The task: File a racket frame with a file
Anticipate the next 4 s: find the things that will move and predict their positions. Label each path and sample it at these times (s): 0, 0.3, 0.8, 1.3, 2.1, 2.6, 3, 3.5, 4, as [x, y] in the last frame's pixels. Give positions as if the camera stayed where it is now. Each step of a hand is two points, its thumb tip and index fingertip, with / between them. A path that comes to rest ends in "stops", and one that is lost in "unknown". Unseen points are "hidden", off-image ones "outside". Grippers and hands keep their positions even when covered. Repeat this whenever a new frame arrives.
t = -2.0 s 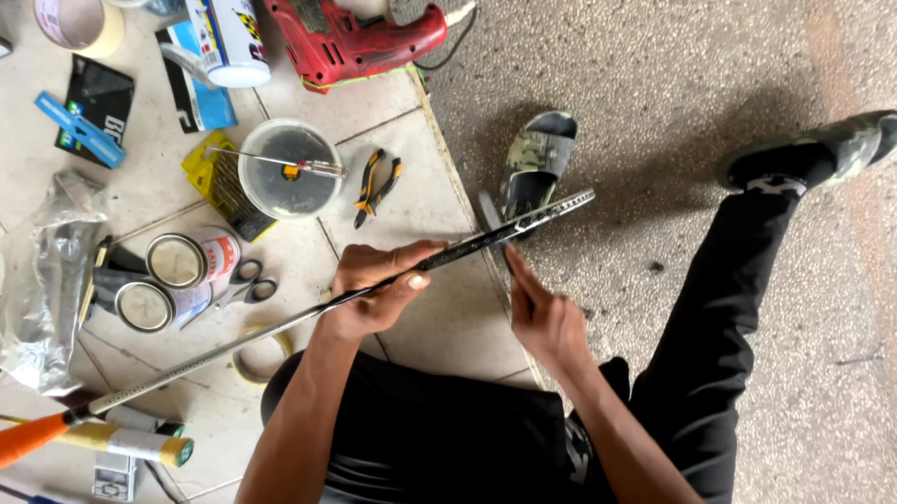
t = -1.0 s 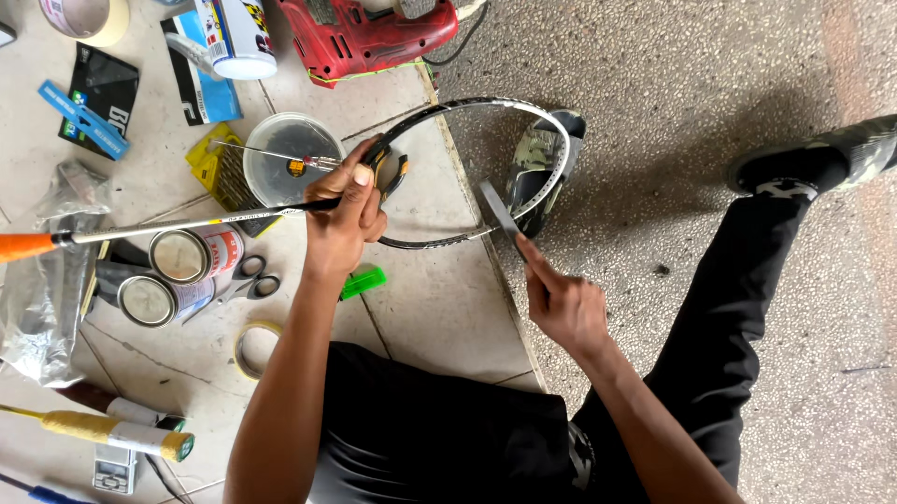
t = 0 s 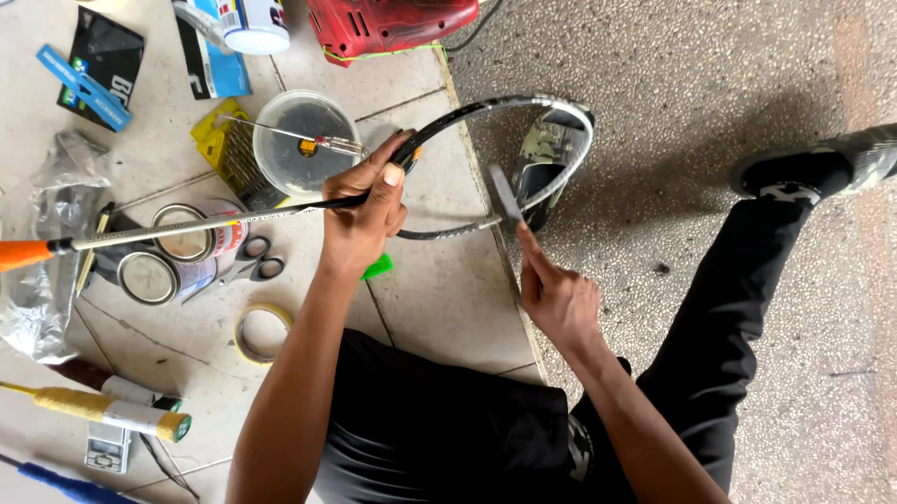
badminton racket with orange grip: [341, 203] [347, 216] [352, 274] [377, 317] [424, 377] [413, 364] [409, 351] [402, 339] [414, 354]
flat metal file: [512, 207] [510, 208] [512, 225] [509, 194] [514, 202] [513, 204] [514, 188] [516, 205] [511, 192]
left hand: [396, 169]/[407, 134] [409, 187]/[420, 155] [440, 248]/[456, 215] [458, 299]/[481, 278] [498, 376]/[522, 364] [488, 357]/[521, 343] [482, 344]/[512, 326] [473, 327]/[503, 307] [490, 347]/[521, 331]
right hand: [530, 264]/[517, 226] [526, 267]/[513, 227] [528, 281]/[514, 243] [519, 254]/[508, 215] [526, 261]/[524, 222] [528, 261]/[517, 225] [529, 247]/[517, 208] [527, 263]/[517, 227] [525, 253]/[515, 212]

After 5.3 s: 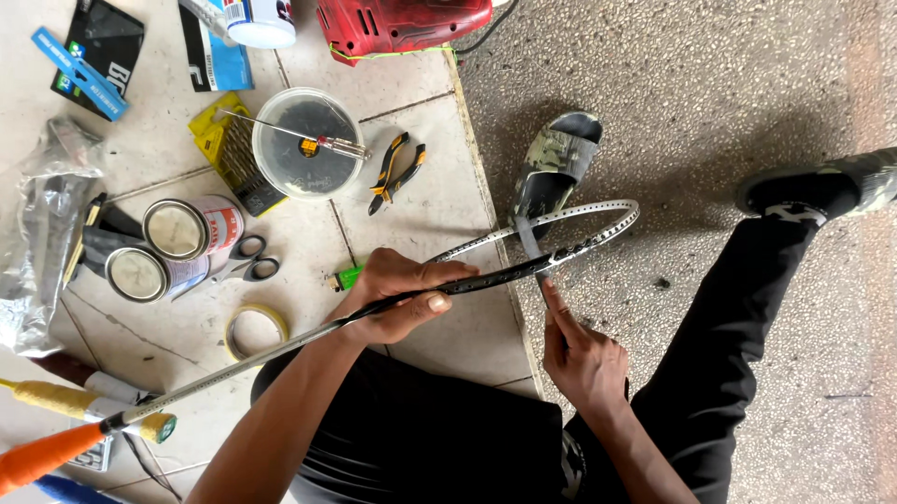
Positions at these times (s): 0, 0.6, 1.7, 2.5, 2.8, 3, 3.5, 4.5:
badminton racket with orange grip: [364, 311] [360, 308] [337, 242] [341, 244] [340, 244] [339, 256] [333, 257] [333, 264]
flat metal file: [534, 256] [515, 214] [519, 233] [531, 240] [519, 228] [496, 177] [522, 238] [497, 165]
left hand: [447, 296]/[474, 263] [444, 288]/[467, 256] [406, 223]/[429, 195] [403, 222]/[421, 192] [409, 226]/[431, 203] [412, 235]/[434, 208] [409, 240]/[431, 213] [408, 254]/[430, 231]
right hand: [557, 319]/[544, 279] [535, 275]/[518, 243] [544, 298]/[527, 261] [549, 305]/[538, 265] [534, 282]/[518, 244] [517, 232]/[502, 200] [541, 294]/[527, 258] [520, 232]/[503, 186]

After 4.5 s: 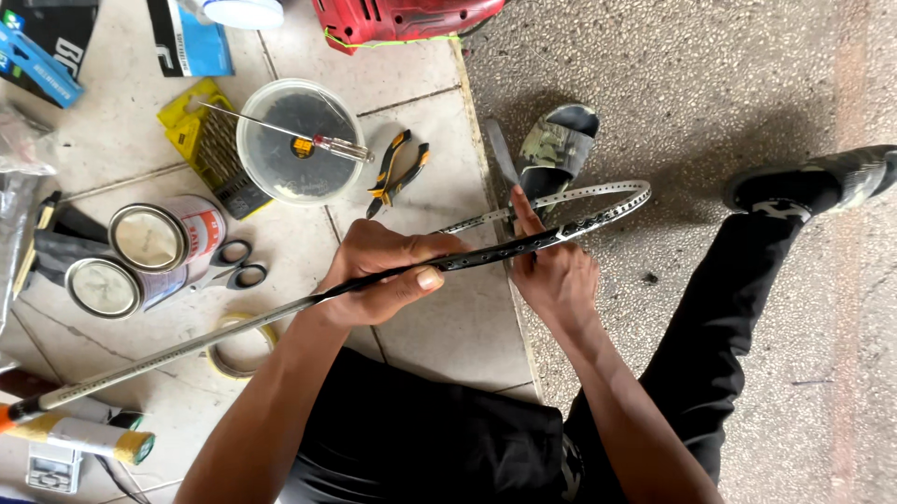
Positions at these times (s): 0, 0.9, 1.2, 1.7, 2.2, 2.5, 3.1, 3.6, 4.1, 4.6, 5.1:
badminton racket with orange grip: [345, 287] [349, 298] [349, 297] [355, 305] [346, 290] [347, 278] [329, 196] [328, 195] [327, 189] [319, 187] [318, 185]
flat metal file: [507, 167] [525, 193] [527, 194] [525, 195] [521, 218] [518, 208] [517, 182] [520, 207] [525, 212] [515, 184] [520, 197]
left hand: [427, 275]/[452, 250] [445, 277]/[470, 248] [447, 275]/[472, 246] [456, 287]/[484, 259] [444, 269]/[465, 240] [444, 254]/[465, 222] [382, 153]/[408, 121] [382, 151]/[402, 115] [375, 146]/[399, 113] [362, 138]/[388, 108] [365, 139]/[390, 108]
right hand: [530, 238]/[514, 190] [542, 262]/[531, 228] [539, 258]/[528, 225] [541, 265]/[524, 221] [540, 284]/[527, 247] [535, 273]/[524, 236] [533, 240]/[519, 205] [534, 261]/[523, 228] [548, 258]/[536, 230] [542, 229]/[532, 204] [543, 241]/[532, 218]

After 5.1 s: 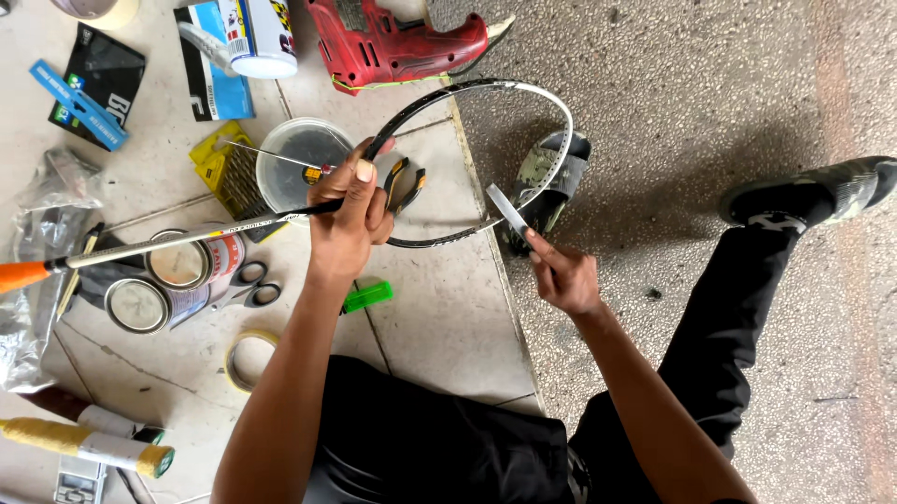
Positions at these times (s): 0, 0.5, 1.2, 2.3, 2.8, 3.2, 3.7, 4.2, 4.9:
badminton racket with orange grip: [325, 207] [331, 217] [296, 272] [365, 288] [372, 281] [370, 275] stops
flat metal file: [513, 217] [510, 205] [598, 270] [659, 336] [627, 314] [567, 309] [522, 260] [553, 304] [530, 270]
left hand: [365, 167]/[387, 140] [377, 174]/[397, 145] [331, 221]/[349, 212] [389, 274]/[399, 276] [526, 320]/[527, 294] [524, 295]/[521, 292] [519, 292]/[520, 291] stops
right hand: [537, 257]/[525, 236] [535, 244]/[525, 222] [577, 305]/[595, 310] [663, 394]/[646, 361] [648, 382]/[643, 345] [599, 357]/[587, 335] [560, 305]/[534, 279] [592, 351]/[564, 322] [569, 316]/[545, 291]

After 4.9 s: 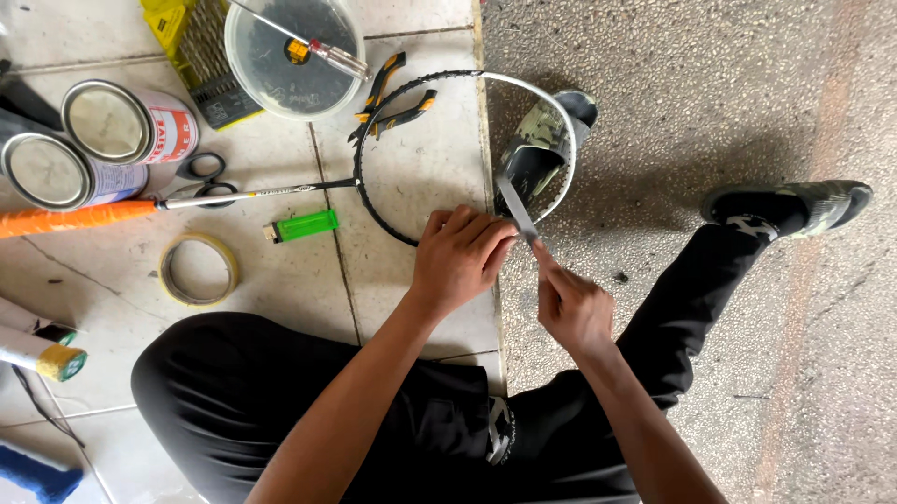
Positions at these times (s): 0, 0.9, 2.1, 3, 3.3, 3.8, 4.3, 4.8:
badminton racket with orange grip: [350, 182] [356, 183] [357, 185] [354, 186] [352, 195] [357, 204] [365, 207] [366, 213]
flat metal file: [521, 218] [535, 218] [526, 234] [527, 211] [609, 259] [557, 311] [577, 306] [566, 233]
left hand: [506, 235]/[511, 234] [513, 237]/[519, 232] [515, 240]/[518, 235] [512, 239]/[516, 234] [528, 258]/[525, 261] [527, 276]/[522, 287] [536, 284]/[530, 294] [531, 287]/[529, 299]
right hand: [552, 273]/[534, 242] [567, 278]/[550, 245] [563, 276]/[547, 252] [559, 264]/[545, 236] [610, 337]/[625, 295] [577, 369]/[573, 339] [589, 376]/[597, 340] [582, 317]/[580, 274]

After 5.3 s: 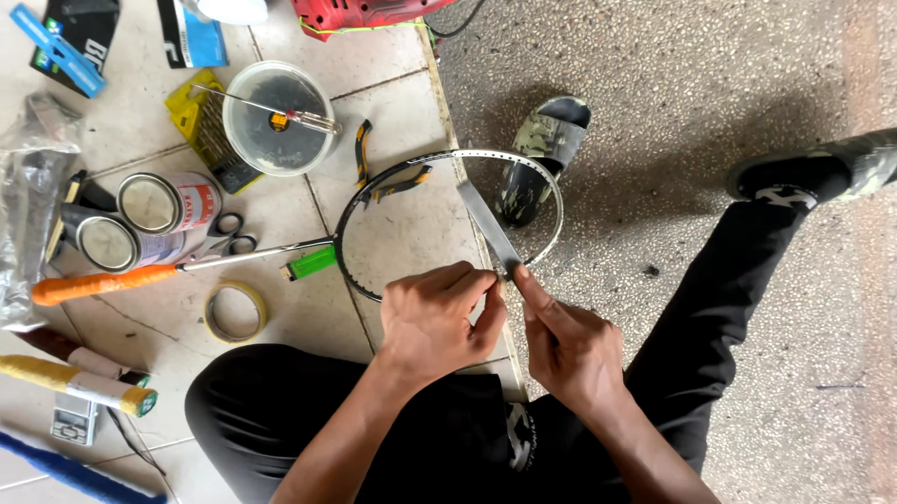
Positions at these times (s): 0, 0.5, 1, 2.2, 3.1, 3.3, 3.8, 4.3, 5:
flat metal file: [499, 242] [522, 280] [569, 324] [575, 257] [548, 320] [519, 268] [544, 317] [565, 265] [558, 271]
right hand: [536, 309]/[522, 272] [551, 350]/[541, 312] [584, 402]/[589, 356] [593, 341]/[597, 293] [577, 382]/[571, 349] [555, 334]/[544, 296] [577, 380]/[571, 344] [586, 351]/[593, 303] [579, 354]/[582, 309]

